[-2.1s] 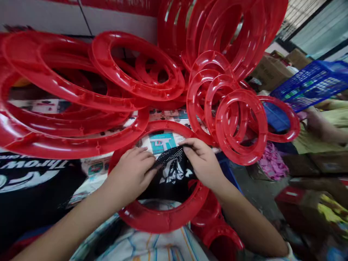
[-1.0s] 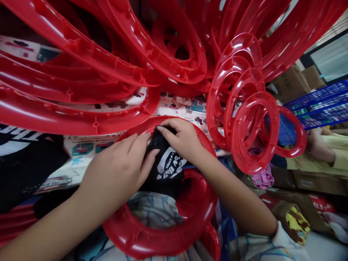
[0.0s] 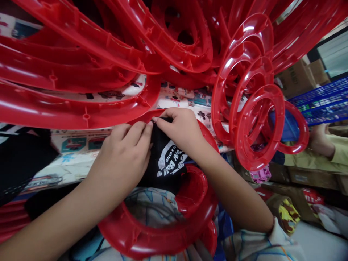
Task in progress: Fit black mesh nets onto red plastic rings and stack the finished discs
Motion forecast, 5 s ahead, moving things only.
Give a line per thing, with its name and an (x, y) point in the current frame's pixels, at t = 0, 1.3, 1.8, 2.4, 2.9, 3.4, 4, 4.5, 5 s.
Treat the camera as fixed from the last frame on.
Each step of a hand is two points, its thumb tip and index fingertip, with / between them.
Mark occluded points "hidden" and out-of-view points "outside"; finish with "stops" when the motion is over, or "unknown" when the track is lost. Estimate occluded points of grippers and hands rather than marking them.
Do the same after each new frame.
large red plastic ring: (158, 183) (160, 185) (162, 185) (162, 187) (158, 179) stops
black mesh net with white logo: (159, 159) (163, 158) (163, 161) (167, 163) (170, 163) (172, 158) stops
left hand: (148, 146)/(153, 126) (150, 151)/(163, 129) (155, 142)/(170, 126) (167, 150)/(169, 129) (170, 144)/(179, 126) stops
right hand: (155, 116)/(156, 123) (169, 114)/(170, 121) (167, 114)/(170, 120) (187, 121)/(185, 126) (188, 122)/(184, 126) (185, 120)/(183, 126) (184, 119)/(183, 126) (185, 119)/(184, 125) (185, 120)/(186, 126)

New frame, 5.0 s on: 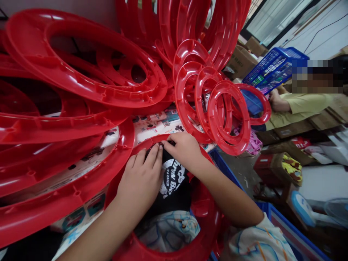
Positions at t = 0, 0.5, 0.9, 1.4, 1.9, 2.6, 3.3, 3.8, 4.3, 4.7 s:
black mesh net with white logo: (166, 181) (168, 183) (167, 186) (166, 184) (166, 184) (166, 188) stops
left hand: (161, 165)/(161, 146) (161, 169)/(163, 148) (169, 161)/(170, 144) (168, 162)/(168, 144) (167, 160)/(168, 143) (165, 166)/(164, 147) (168, 160)/(171, 146) (169, 160)/(171, 147) (168, 160)/(171, 147) (168, 161)/(170, 145)
right hand: (164, 140)/(167, 144) (175, 140)/(174, 144) (174, 140)/(173, 142) (175, 139)/(175, 143) (176, 141)/(176, 142) (180, 146)/(178, 148) (180, 142)/(178, 146) (181, 145)/(180, 147) (181, 145)/(180, 148) (181, 147)/(182, 146)

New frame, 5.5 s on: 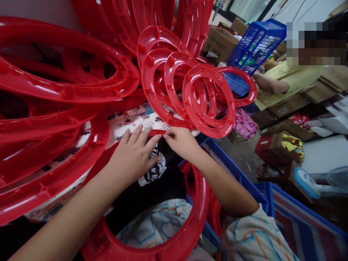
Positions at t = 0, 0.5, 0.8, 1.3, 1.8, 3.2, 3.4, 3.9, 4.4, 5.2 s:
left hand: (158, 154)/(156, 133) (157, 155)/(157, 136) (157, 154)/(158, 136) (150, 156)/(148, 137) (157, 145)/(155, 135) (155, 146)/(160, 134) (155, 146)/(159, 134) (156, 148)/(158, 134) (156, 149)/(162, 136) (156, 149)/(161, 136)
right hand: (164, 134)/(164, 138) (165, 135)/(164, 139) (165, 133)/(165, 137) (165, 148)/(168, 152) (163, 147)/(164, 146) (167, 133)/(162, 133) (168, 134)/(162, 133) (167, 137)/(164, 133) (172, 135)/(169, 129) (173, 135)/(170, 131)

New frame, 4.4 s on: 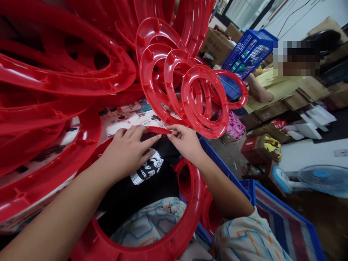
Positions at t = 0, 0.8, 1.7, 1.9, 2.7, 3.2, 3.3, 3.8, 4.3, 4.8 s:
large red plastic ring: (137, 196) (137, 198) (145, 197) (148, 197) (148, 199) (145, 198) stops
black mesh net with white logo: (141, 178) (141, 180) (146, 184) (146, 183) (142, 181) (141, 180) (141, 180) (141, 178) (141, 180) (141, 181)
left hand: (152, 149)/(159, 135) (152, 149)/(158, 135) (147, 152)/(149, 135) (148, 151)/(145, 136) (151, 140)/(152, 139) (153, 141)/(159, 134) (152, 142)/(160, 134) (152, 141)/(160, 133) (151, 143)/(159, 133) (151, 145)/(165, 135)
right hand: (169, 134)/(165, 129) (170, 134)/(167, 130) (162, 146)/(164, 148) (160, 146)/(163, 147) (164, 144)/(164, 147) (166, 133)/(167, 137) (167, 133)/(167, 137) (168, 134)/(168, 138) (167, 133)/(168, 135) (173, 135)/(173, 140)

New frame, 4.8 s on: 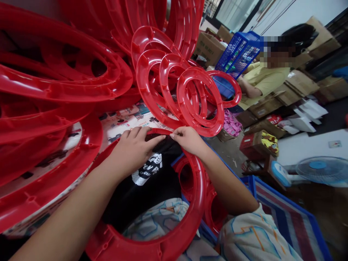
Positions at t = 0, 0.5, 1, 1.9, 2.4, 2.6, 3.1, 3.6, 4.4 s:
large red plastic ring: (145, 197) (145, 196) (145, 197) (153, 198) stops
black mesh net with white logo: (142, 181) (143, 181) (142, 181) (142, 189) stops
left hand: (151, 146)/(163, 136) (151, 146)/(162, 136) (151, 146)/(162, 135) (151, 143)/(147, 133) (151, 140)/(154, 136) (152, 141)/(155, 138) (151, 142)/(158, 135) (150, 144)/(156, 135) (149, 145)/(163, 133)
right hand: (171, 135)/(171, 140) (170, 134)/(171, 138) (173, 134)/(174, 136) (160, 146)/(159, 146) (160, 139)/(163, 143) (163, 134)/(164, 136) (164, 133)/(164, 135) (162, 136)/(164, 137) (169, 134)/(170, 138)

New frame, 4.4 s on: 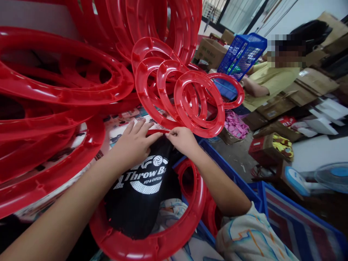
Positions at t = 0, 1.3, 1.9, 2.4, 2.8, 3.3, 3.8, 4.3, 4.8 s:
large red plastic ring: (147, 196) (143, 196) (144, 196) (144, 196) (144, 197) (140, 200) (141, 197) stops
black mesh net with white logo: (139, 186) (138, 190) (139, 189) (139, 189) (138, 189) (134, 193) (138, 190) stops
left hand: (147, 144)/(160, 133) (152, 146)/(151, 135) (154, 147)/(162, 136) (152, 147)/(162, 137) (154, 147)/(162, 136) (147, 147)/(154, 135) (146, 150)/(161, 137) stops
right hand: (166, 134)/(167, 138) (164, 141)/(166, 146) (168, 136)/(170, 140) (169, 137)/(170, 141) (168, 143)/(169, 144) (165, 140)/(166, 143) (169, 137)/(169, 142) (169, 136)/(170, 143) (169, 135)/(170, 139)

